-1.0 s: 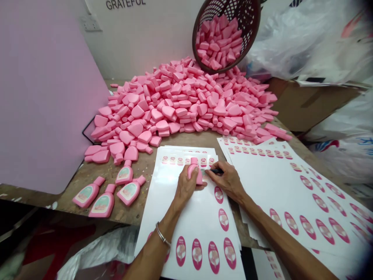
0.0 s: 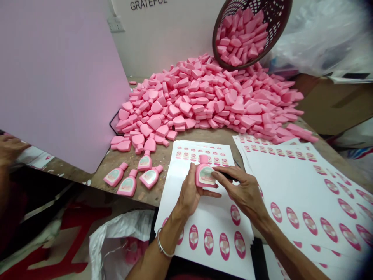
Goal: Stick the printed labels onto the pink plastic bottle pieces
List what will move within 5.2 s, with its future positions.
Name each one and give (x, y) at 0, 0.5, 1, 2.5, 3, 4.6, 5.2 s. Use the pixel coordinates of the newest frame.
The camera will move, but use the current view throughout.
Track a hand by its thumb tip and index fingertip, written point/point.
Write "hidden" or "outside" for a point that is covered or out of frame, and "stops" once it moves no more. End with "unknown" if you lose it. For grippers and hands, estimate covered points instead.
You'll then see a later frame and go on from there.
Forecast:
pink plastic bottle piece: (206, 173) (205, 174) (204, 173) hidden (126, 163) stops
pink plastic bottle piece: hidden hidden hidden hidden (205, 174) (194, 185) (212, 206)
black tweezers: (226, 176) (225, 176) (225, 175) hidden (215, 194) outside (234, 204)
left hand: (194, 163)/(213, 168) (194, 163)/(214, 168) (213, 176)/(212, 169) (133, 156)/(129, 153) (207, 168)/(209, 170) (198, 181)/(197, 182) (220, 203)/(217, 200)

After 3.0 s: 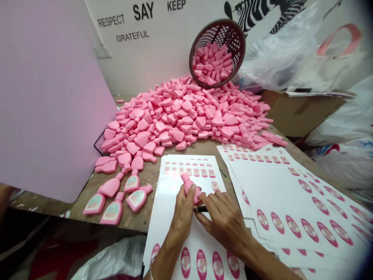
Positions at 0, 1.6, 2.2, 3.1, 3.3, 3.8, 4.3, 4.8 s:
pink plastic bottle piece: (191, 189) (181, 202) (200, 222) (201, 211) (198, 209) (198, 212) stops
black tweezers: (201, 209) (347, 216) (223, 217) (228, 210) (234, 209) (223, 215) (222, 216) (219, 215)
pale green sticker label: hidden (211, 219) (211, 219) (212, 211) (214, 207) (200, 216) (197, 218) (196, 218)
left hand: (192, 183)/(195, 184) (185, 197)/(185, 198) (207, 218)/(206, 215) (207, 206)/(207, 204) (202, 204)/(204, 201) (183, 200)/(203, 203) (183, 201)/(204, 203) (189, 205)/(202, 202)
right hand: (201, 203)/(201, 195) (316, 209)/(348, 211) (220, 214)/(220, 215) (218, 209)/(223, 209) (223, 203)/(229, 205) (208, 209)/(204, 204) (206, 211)/(203, 205) (205, 210)/(201, 205)

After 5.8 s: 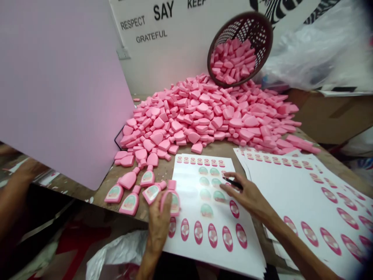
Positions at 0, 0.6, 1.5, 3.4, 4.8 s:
pink plastic bottle piece: (171, 200) (138, 183) stops
black tweezers: (233, 183) (204, 146) (221, 208) (226, 211) (222, 197)
pale green sticker label: (173, 203) (137, 182) stops
pale green sticker label: (206, 210) (206, 210) (206, 210) (205, 214) (194, 215)
left hand: (171, 192)/(172, 192) (161, 176)/(161, 172) (204, 210)/(201, 206) (182, 200)/(200, 203) (201, 217)/(201, 208)
right hand: (220, 183)/(221, 175) (197, 152)/(206, 148) (217, 205)/(218, 208) (212, 208)/(209, 201) (204, 206)/(210, 188)

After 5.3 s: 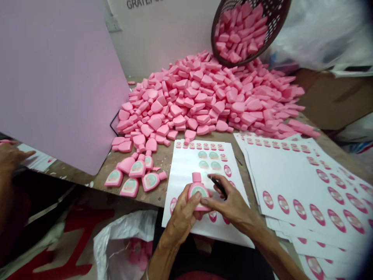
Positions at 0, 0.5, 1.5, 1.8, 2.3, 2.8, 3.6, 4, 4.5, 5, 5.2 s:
pink plastic bottle piece: (199, 194) (154, 160) (158, 162) stops
pink plastic bottle piece: hidden hidden (198, 195) (198, 185) stops
black tweezers: (219, 187) (220, 187) (222, 187) (221, 176) (220, 175) (218, 176) (230, 178) (224, 185) (221, 182) (218, 180) (233, 164)
pale green sticker label: (199, 194) (155, 162) (158, 161) stops
pale green sticker label: (206, 177) (206, 177) (206, 177) (206, 177) (206, 177) (206, 177) (209, 179) (202, 184) stops
left hand: (201, 193)/(205, 190) (154, 154)/(153, 155) (207, 189)/(203, 187) (205, 179)/(203, 180) (203, 174)/(202, 175) (203, 174)/(202, 176) unknown

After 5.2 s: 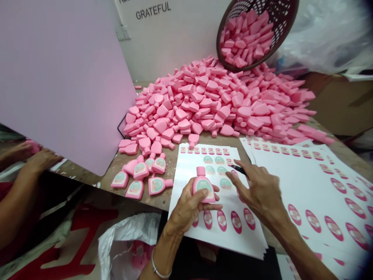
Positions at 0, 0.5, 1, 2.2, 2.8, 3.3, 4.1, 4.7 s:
pink plastic bottle piece: (203, 187) (207, 199) hidden (159, 163) stops
pink plastic bottle piece: hidden hidden hidden (208, 193) (204, 201) (219, 188) stops
black tweezers: (238, 169) (213, 182) (212, 181) (255, 185) (259, 209) (244, 186) (241, 188) (252, 189)
white printed label sheet: (213, 196) (213, 196) (213, 196) (213, 180) (215, 195) stops
pale green sticker label: (204, 189) (208, 201) hidden (159, 162) stops
pale green sticker label: (226, 184) (226, 184) (226, 184) (231, 170) (229, 188) (234, 187) stops
pale green sticker label: (210, 170) (210, 170) (210, 170) (212, 161) (210, 172) hidden hidden hidden
left hand: (213, 189)/(212, 184) (209, 198)/(211, 188) unknown
right hand: (222, 176)/(226, 162) (202, 190)/(201, 171) (201, 188)/(202, 171) (245, 188)/(255, 186) (254, 206)/(260, 212) (241, 184)/(240, 184) (236, 186)/(239, 187) (240, 184)/(235, 178)

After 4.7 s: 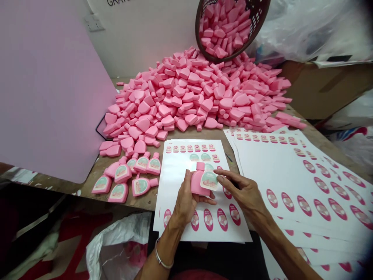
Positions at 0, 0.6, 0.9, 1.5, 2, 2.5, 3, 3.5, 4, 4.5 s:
pink plastic bottle piece: (200, 181) (199, 181) (199, 181) (203, 186) (165, 175) (151, 170) (139, 165) stops
pink plastic bottle piece: (212, 124) (212, 124) (212, 124) (212, 124) (212, 124) (216, 125) (194, 191) (187, 173) stops
black tweezers: (231, 180) (225, 184) (225, 183) (214, 176) (225, 158) (228, 127) (222, 168) (208, 167) (210, 169) (212, 167)
pale green sticker label: (210, 180) (200, 184) (200, 183) (202, 191) (166, 177) (151, 170) (138, 164) stops
left hand: (189, 170)/(208, 175) (185, 169)/(206, 171) (186, 169)/(207, 172) (216, 198)/(211, 180) (161, 169)/(164, 168) (148, 155)/(143, 149) (201, 184)/(201, 187) (191, 167)/(192, 167) stops
right hand: (219, 177)/(216, 172) (210, 180)/(208, 176) (210, 179)/(208, 175) (200, 180)/(202, 166) (212, 161)/(214, 151) (223, 130)/(222, 128) (213, 171)/(207, 169) (205, 167)/(205, 168) (204, 170)/(206, 171) (207, 167)/(209, 168)

